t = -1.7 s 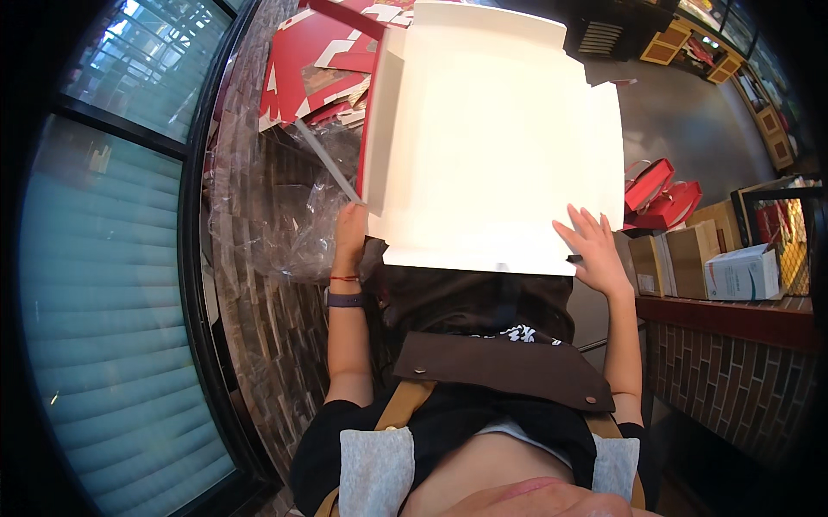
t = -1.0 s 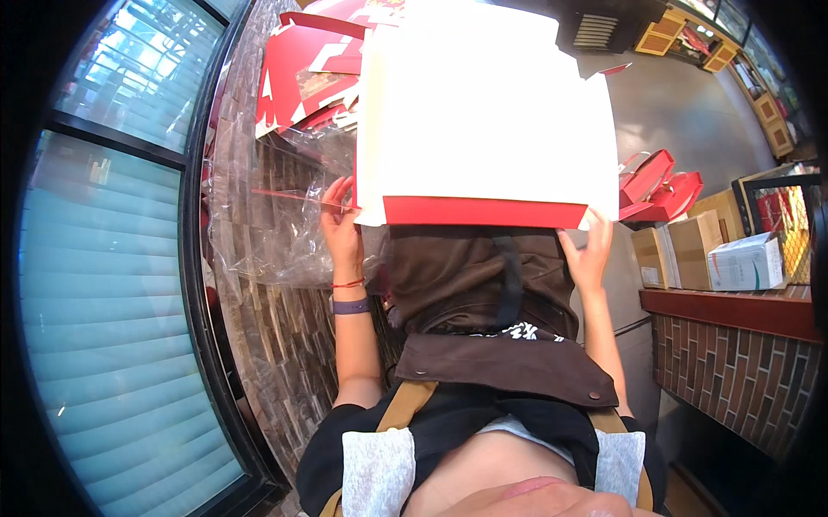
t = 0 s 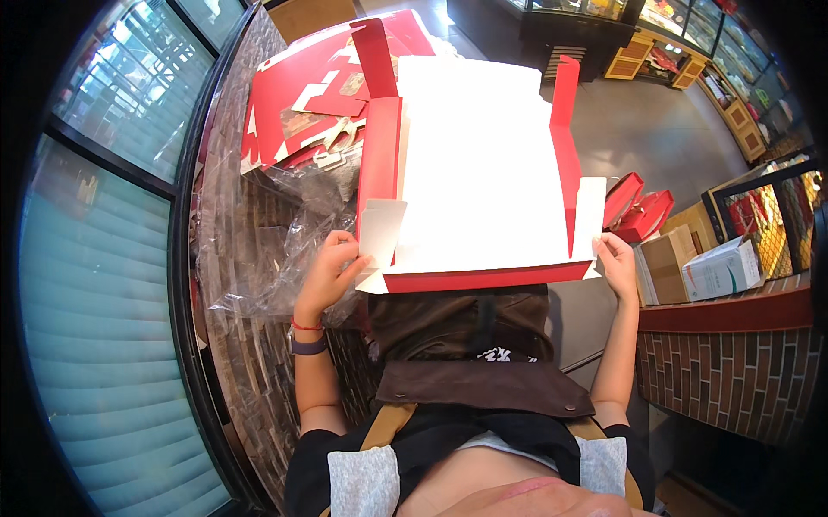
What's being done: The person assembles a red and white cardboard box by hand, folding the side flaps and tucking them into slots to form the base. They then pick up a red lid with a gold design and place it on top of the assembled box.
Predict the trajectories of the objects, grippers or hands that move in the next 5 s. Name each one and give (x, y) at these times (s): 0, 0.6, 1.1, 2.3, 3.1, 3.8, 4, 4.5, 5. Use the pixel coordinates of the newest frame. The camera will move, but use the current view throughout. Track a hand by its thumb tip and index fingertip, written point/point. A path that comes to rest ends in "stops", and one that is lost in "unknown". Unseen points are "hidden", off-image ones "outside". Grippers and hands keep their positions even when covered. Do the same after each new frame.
red and white cardboard box base: (479, 174) (480, 190) (485, 177) (487, 182) (485, 191) (539, 203) (602, 161) (620, 183) (579, 225)
left hand: (364, 260)/(368, 257) (412, 251)/(421, 242) (412, 245)/(414, 238) (419, 248)/(419, 249) (395, 249)/(408, 240) (444, 208)/(446, 153) (482, 161)/(494, 90) (495, 141)/(522, 112) (493, 199)/(493, 182)
right hand: (594, 242)/(590, 244) (562, 250)/(561, 250) (569, 237)/(568, 233) (552, 249)/(550, 248) (577, 293)/(562, 273) (689, 224)/(706, 202) (741, 263)/(747, 226) (738, 298)/(736, 255) (689, 287)/(677, 270)

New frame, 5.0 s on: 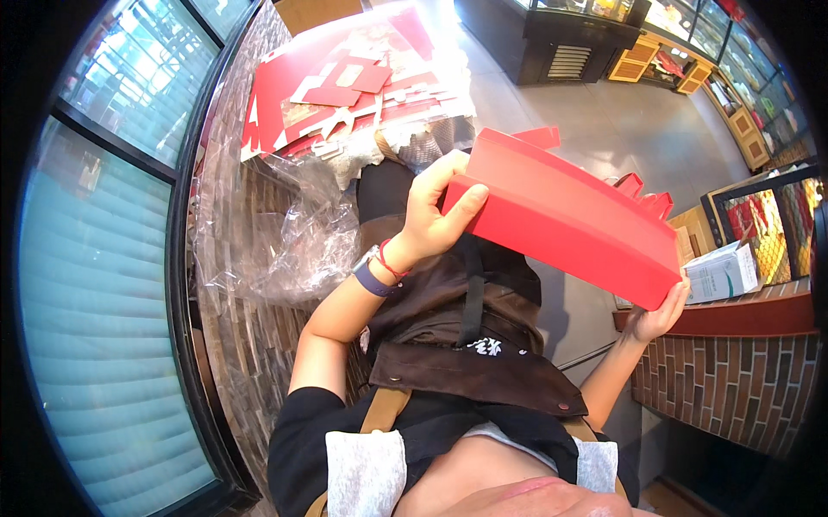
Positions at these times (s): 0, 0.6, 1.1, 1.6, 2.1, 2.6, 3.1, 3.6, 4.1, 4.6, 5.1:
red and white cardboard box base: (569, 217) (484, 131) (448, 162) (452, 159) (446, 161) (447, 164) (454, 165) (474, 172) stops
left hand: (479, 187)/(481, 171) (376, 214)/(359, 202) (386, 251)/(383, 241) (421, 236)/(416, 237) (420, 247)/(406, 230) (397, 263)/(389, 259) (387, 259)/(386, 263) (417, 296)/(433, 272) (418, 300)/(432, 274) (428, 294)/(435, 271) (426, 282)/(430, 272)
right hand: (683, 285)/(671, 268) (593, 243)/(599, 251) (519, 248)/(532, 250) (494, 267)/(506, 245) (493, 266)/(510, 255) (489, 266)/(509, 255) (505, 257)/(525, 249) (444, 293)/(458, 281) stops

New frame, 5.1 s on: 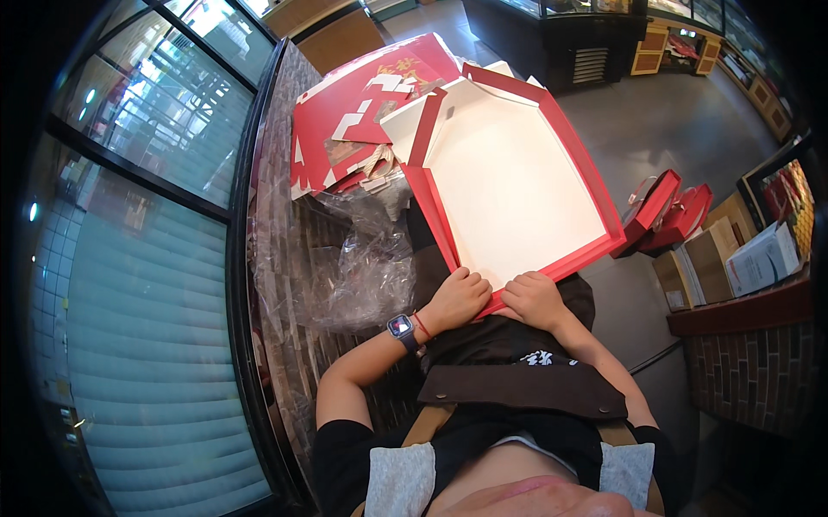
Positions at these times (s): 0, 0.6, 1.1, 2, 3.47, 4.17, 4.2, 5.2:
red and white cardboard box base: (514, 187) (510, 180) (491, 180) (509, 183) (513, 186) (506, 199) (508, 193) (484, 206)
left hand: (481, 303)/(484, 292) (443, 278)/(451, 269) (498, 270)/(499, 260) (487, 276)/(486, 279) (490, 273)/(490, 269) (442, 267)/(412, 232) (444, 267)/(410, 230) (419, 215)/(407, 200)
right hand: (497, 313)/(511, 301) (555, 278)/(564, 264) (500, 292)/(507, 281) (497, 301)/(508, 281) (494, 299)/(501, 283) (561, 282)/(560, 275) (559, 283)/(559, 277) (577, 240)/(567, 225)

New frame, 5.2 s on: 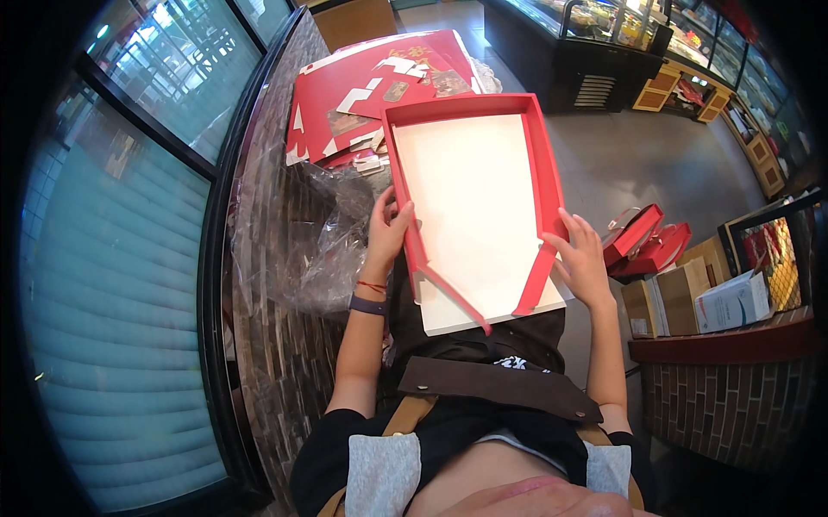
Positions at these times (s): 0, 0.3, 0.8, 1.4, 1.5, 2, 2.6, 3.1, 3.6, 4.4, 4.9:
red and white cardboard box base: (476, 207) (480, 213) (492, 204) (494, 203) (494, 202) (495, 196) (530, 235) (551, 234) (597, 255) (608, 258) (623, 255)
left hand: (409, 205)/(398, 188) (426, 287)/(426, 261) (428, 254)/(426, 253) (412, 267)/(417, 258) (408, 270)/(416, 257) (399, 268)/(410, 233) (378, 294)/(436, 183) (381, 296)/(444, 200) (502, 330)/(516, 195) (574, 336)/(599, 260) (586, 313)/(594, 215)
right hand: (561, 255)/(554, 238) (554, 254)/(554, 250) (546, 265)/(552, 264) (565, 276)/(564, 272) (575, 280)/(568, 273) (567, 287)/(572, 263) (707, 272)/(673, 241) (718, 310)/(713, 258) (732, 322)/(731, 270) (728, 314)/(716, 279) (729, 315)/(727, 272)

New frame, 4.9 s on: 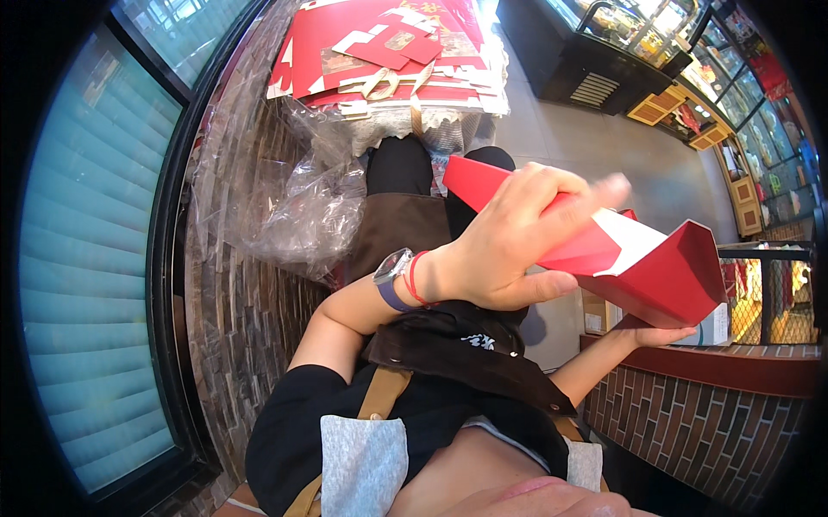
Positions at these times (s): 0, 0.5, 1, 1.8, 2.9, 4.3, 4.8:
red and white cardboard box base: (608, 252) (606, 246) (582, 178) (482, 169) (467, 174) (490, 188) (486, 188)
left hand: (583, 307)/(603, 208) (537, 256)/(543, 232) (476, 208)/(452, 168) (414, 203)/(396, 199) (469, 252)/(462, 237) (419, 263)/(427, 256) (415, 265)/(422, 259)
right hand: (694, 333)/(698, 292) (693, 331)/(691, 293) (696, 307)/(702, 281) (523, 248)/(531, 237) (499, 277)/(507, 253) (447, 283)/(465, 275) (445, 284)/(464, 276)

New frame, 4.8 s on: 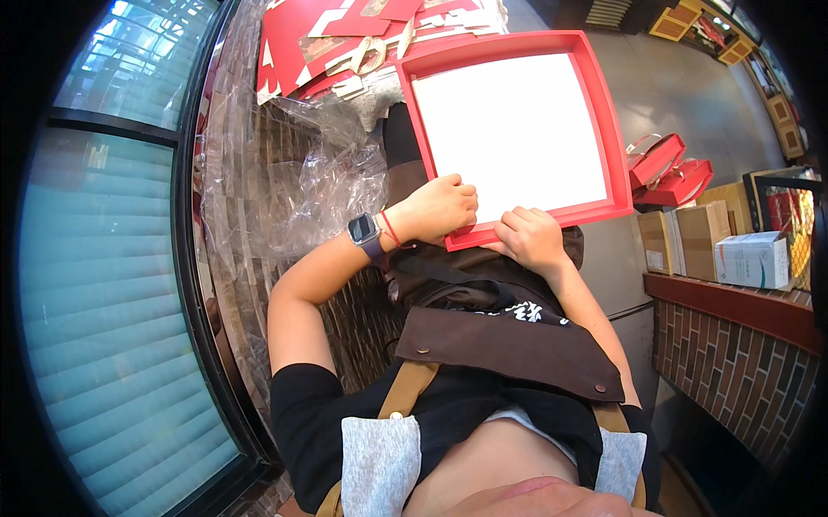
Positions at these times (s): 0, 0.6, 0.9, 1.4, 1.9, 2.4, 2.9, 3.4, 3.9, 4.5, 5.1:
red and white cardboard box base: (512, 134) (508, 136) (516, 120) (501, 111) (498, 110) (509, 116) (511, 124) (518, 123) (511, 121) (510, 121) (488, 114)
red lid sheet with gold design: (356, 16) (356, 16) (356, 16) (356, 16) (356, 16) (356, 16) (356, 16) (352, 8) (346, 9) outside outside
left hand: (454, 230)/(460, 223) (454, 244)/(458, 236) (430, 206)/(443, 199) (481, 211)/(484, 202) (475, 213)/(473, 211) (479, 209)/(478, 205) (410, 143)/(385, 115) (318, 64)/(282, 73) (271, 60)/(268, 63) (188, 35)/(190, 43) (103, 70)/(110, 89)
right hand: (489, 246)/(507, 234) (488, 248)/(505, 235) (545, 227)/(563, 218) (489, 247)/(496, 222) (480, 240)/(497, 213) (483, 237)/(494, 217) (496, 238)/(508, 230) (507, 245)/(517, 232) (504, 245)/(510, 234) stops

